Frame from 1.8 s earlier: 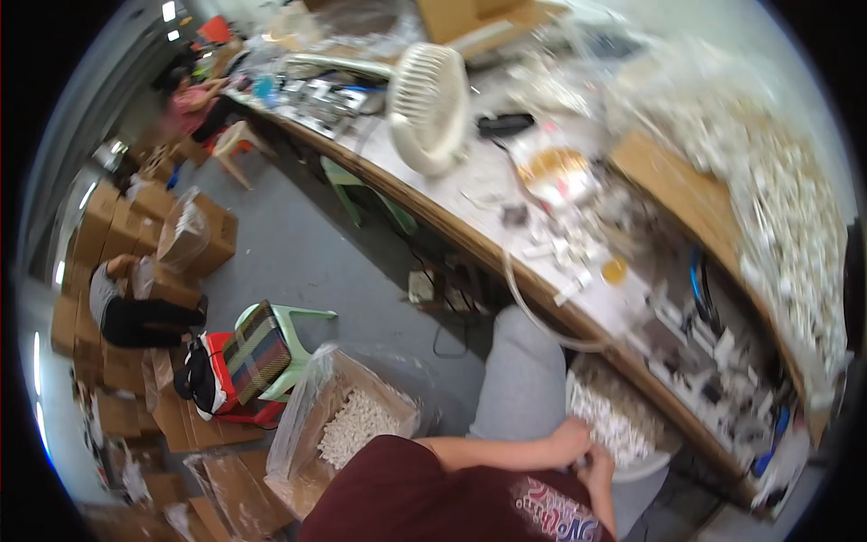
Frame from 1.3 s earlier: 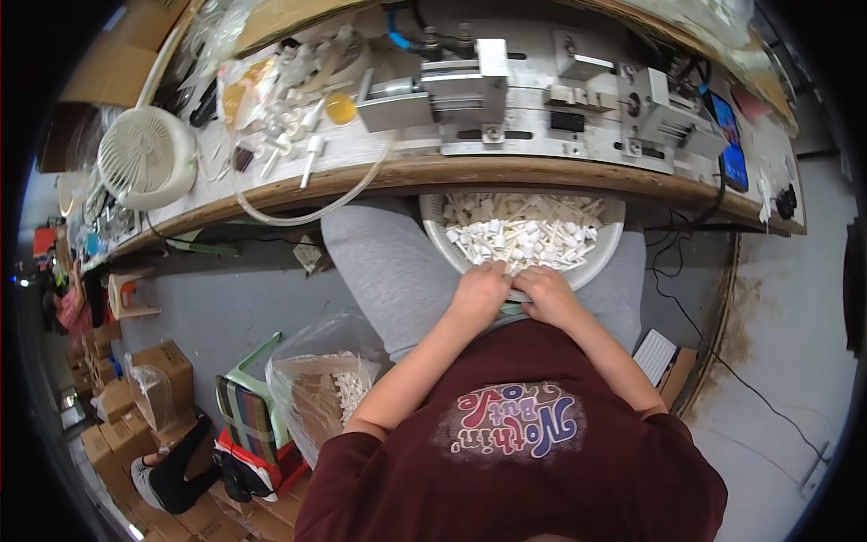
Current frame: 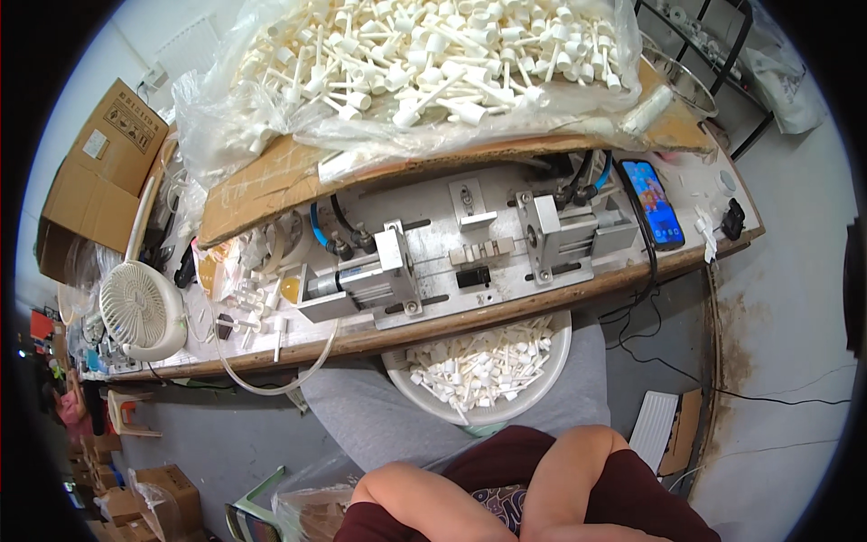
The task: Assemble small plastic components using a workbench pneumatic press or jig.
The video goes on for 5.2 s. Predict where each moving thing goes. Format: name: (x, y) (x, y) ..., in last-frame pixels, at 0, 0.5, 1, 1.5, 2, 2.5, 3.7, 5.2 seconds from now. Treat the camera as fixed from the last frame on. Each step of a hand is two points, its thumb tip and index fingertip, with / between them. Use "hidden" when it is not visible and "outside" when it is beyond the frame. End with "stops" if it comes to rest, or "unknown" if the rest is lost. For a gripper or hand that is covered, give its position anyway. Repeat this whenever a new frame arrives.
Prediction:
white plastic applicator cap: hidden hidden (442, 91) (416, 77) (404, 239) (465, 292) (469, 264) hidden
white plastic applicator cap: hidden hidden hidden hidden hidden hidden (507, 243) (473, 262)
left hand: (605, 480)/(635, 440) (475, 377)/(444, 327) (433, 104)/(421, 74) (405, 96)/(401, 87) (427, 264)/(395, 251) (480, 337)/(471, 309) (473, 290)/(470, 255) (481, 319)/(483, 293)

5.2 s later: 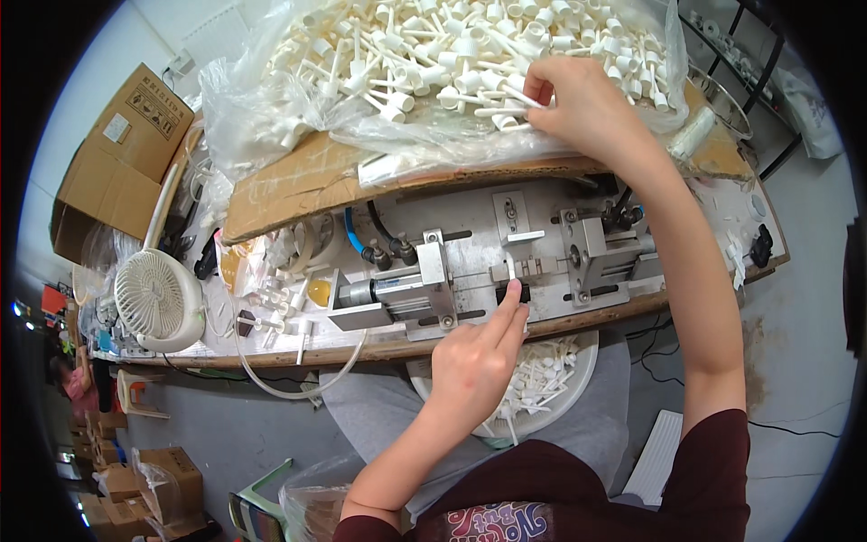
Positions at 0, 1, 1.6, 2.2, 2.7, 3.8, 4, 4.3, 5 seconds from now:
white plastic applicator cap: (526, 99) (523, 289) (514, 264) hidden hidden hidden hidden hidden hidden
white plastic applicator cap: hidden hidden (522, 113) (520, 283) (511, 269) hidden hidden hidden hidden
white plastic applicator cap: hidden hidden hidden (563, 303) (576, 302) (511, 264) (513, 263) (514, 287) hidden
white plastic applicator cap: hidden hidden hidden hidden hidden (469, 100) (474, 102) (465, 145) (511, 264)
left hand: (517, 335)/(522, 309) (529, 343)/(527, 310) (519, 329)/(524, 300) (527, 335)/(528, 302) (513, 330)/(517, 304) (473, 114)/(467, 81) (484, 116)/(464, 86) (475, 199)/(468, 156) (515, 329)/(519, 303)
right hand: (534, 106)/(539, 97) (550, 104)/(542, 87) (561, 119)/(549, 102) (541, 308)/(531, 277) (559, 338)/(581, 310) (532, 327)/(530, 317) (528, 332)/(529, 316) (544, 281)/(551, 249) (527, 101)/(526, 81)

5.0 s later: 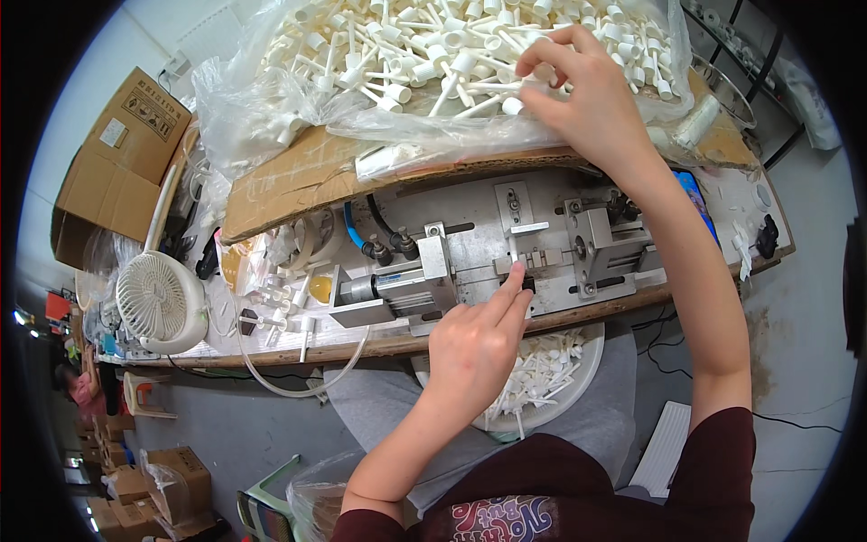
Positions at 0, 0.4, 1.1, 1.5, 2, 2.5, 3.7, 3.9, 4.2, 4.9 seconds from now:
white plastic applicator cap: hidden (569, 90) (523, 282) (518, 269) (517, 262) (515, 261) hidden hidden hidden hidden
bunch of white plastic applicator caps: hidden hidden hidden hidden hidden hidden (551, 334) (554, 340) (554, 331) (609, 323)
white plastic applicator cap: hidden hidden hidden hidden hidden hidden (533, 304) (533, 299) (534, 315) (516, 263)
left hand: (520, 322)/(524, 296) (523, 323)/(527, 295) (537, 337)/(516, 286) (513, 330)/(526, 299) (519, 322)/(527, 298) (519, 322)/(527, 298) (549, 379)/(548, 354) (542, 373)/(558, 347) (548, 383)/(565, 351) (525, 320)/(527, 296)
right hand: (528, 90)/(526, 69) (570, 76)/(554, 73) (549, 346)/(514, 330) (606, 82)/(604, 51) (526, 104)/(544, 79) (546, 104)/(564, 95) (557, 292)/(528, 323) (550, 311)/(533, 340) (558, 303)/(539, 329) (616, 312)/(591, 315)

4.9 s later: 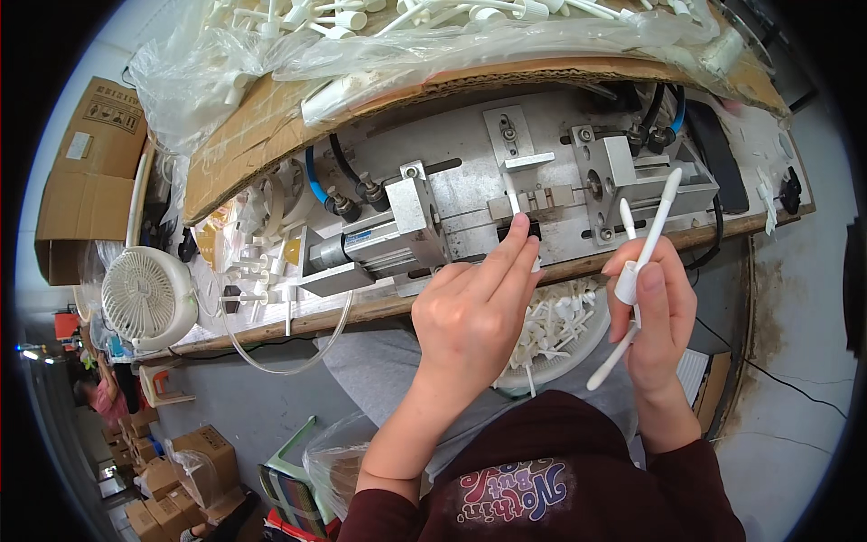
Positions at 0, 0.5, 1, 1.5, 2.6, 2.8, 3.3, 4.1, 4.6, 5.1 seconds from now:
bunch of white plastic applicator caps: (633, 282) (613, 299) (631, 305) (602, 348) (651, 274) (649, 283) (516, 228) (516, 197) (555, 308) hidden
white plastic applicator cap: (515, 206) (520, 228) hidden hidden hidden hidden hidden hidden hidden hidden
white plastic applicator cap: (652, 237) (588, 256) (514, 209) (519, 223) hidden hidden hidden hidden hidden hidden
white plastic applicator cap: hidden (616, 279) (629, 267) (609, 296) (514, 204) (518, 224) hidden hidden hidden hidden
bunch of white plastic applicator caps: hidden hidden hidden hidden hidden hidden hidden outside (608, 22) (643, 246)
left hand: (530, 272)/(530, 245) (563, 320)/(564, 281) (525, 277)/(531, 253) (572, 342)/(561, 293) (526, 278)/(532, 244) (557, 320)/(566, 277) (531, 294)/(525, 266) (532, 275)/(531, 246) (561, 333)/(539, 266) (531, 308)/(529, 271)
right hand: (642, 270)/(610, 270) (573, 300)/(589, 298) (670, 269)/(625, 301) (608, 317)/(584, 261) (666, 273)/(630, 285) (651, 281)/(616, 280) outside outside outside (637, 245)/(631, 227)

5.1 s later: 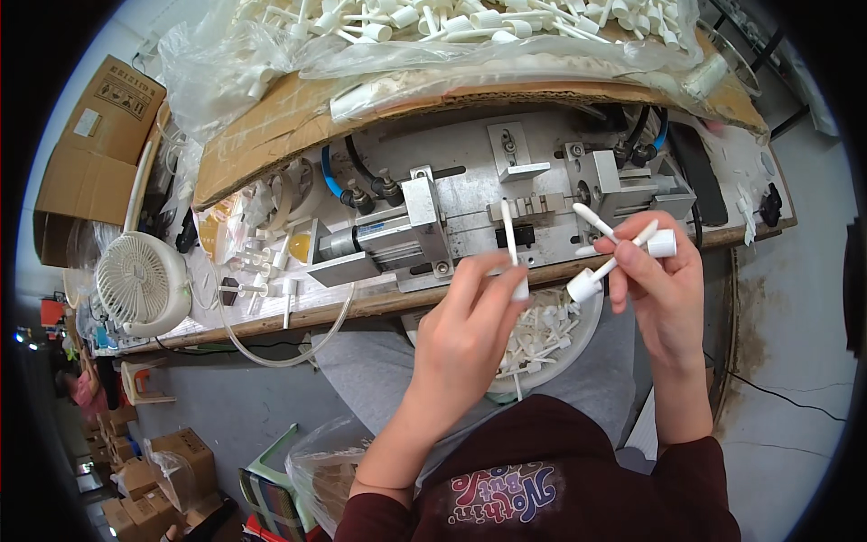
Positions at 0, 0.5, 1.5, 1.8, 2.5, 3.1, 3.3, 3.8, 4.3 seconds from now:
bunch of white plastic applicator caps: (625, 245) (630, 269) (630, 258) (585, 276) (619, 266) (517, 229) (511, 211) (508, 223) hidden
white plastic applicator cap: (512, 251) (510, 212) hidden hidden hidden hidden hidden hidden hidden
white plastic applicator cap: (610, 266) (616, 285) (512, 211) (517, 228) hidden hidden hidden hidden hidden
white plastic applicator cap: hidden hidden (615, 252) (565, 257) (514, 212) (531, 333) hidden hidden hidden
left hand: (523, 305)/(522, 269) (520, 275)/(524, 245) (525, 277)/(525, 246) (576, 326)/(578, 288) (522, 274)/(526, 246) (530, 374)/(529, 337) (539, 393)/(534, 353) (541, 400)/(538, 367) (541, 401)/(544, 373)
right hand: (620, 244)/(615, 230) (633, 265)/(629, 253) (638, 268)/(619, 218) (580, 290)/(573, 236) (587, 327)/(617, 255) (543, 291)/(531, 260) (535, 279)/(528, 257) (533, 63)/(525, 11) (520, 43)/(512, 23)

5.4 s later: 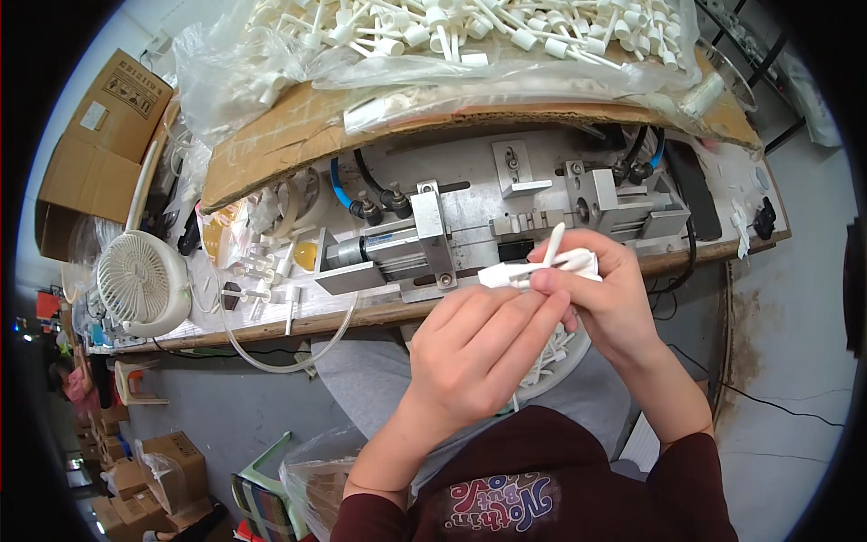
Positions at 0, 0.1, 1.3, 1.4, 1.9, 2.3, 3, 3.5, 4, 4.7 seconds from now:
bunch of white plastic applicator caps: (549, 268) (549, 272) (610, 305) (606, 311) (608, 293) (610, 294) (611, 296) (614, 284) (611, 303) (611, 284)
white plastic applicator cap: (550, 253) (552, 256) (516, 244) (516, 244) hidden hidden hidden hidden hidden hidden
white plastic applicator cap: hidden hidden hidden (595, 293) (514, 232) (513, 239) (512, 225) (516, 293) hidden hidden
white plastic applicator cap: hidden hidden hidden hidden hidden hidden hidden (578, 321) (515, 228) (523, 298)
white plastic applicator cap: hidden hidden hidden hidden hidden hidden hidden hidden (599, 320) (568, 289)
left hand: (538, 323)/(561, 291) (536, 327)/(562, 293) (550, 327)/(566, 297) (553, 364)/(576, 336) (522, 291)/(524, 271) (520, 295)/(526, 272) (519, 292)/(521, 258) (557, 382)/(573, 345) (526, 286)/(529, 258) (546, 356)/(562, 322)
right hand: (538, 272)/(529, 254) (540, 278)/(530, 261) (605, 298)/(605, 289) (594, 304)/(590, 287) (607, 292)/(616, 278) (612, 293)/(620, 278) (623, 295)/(625, 276) (635, 274)/(628, 263) (629, 279)/(622, 288) (627, 264)/(604, 261)

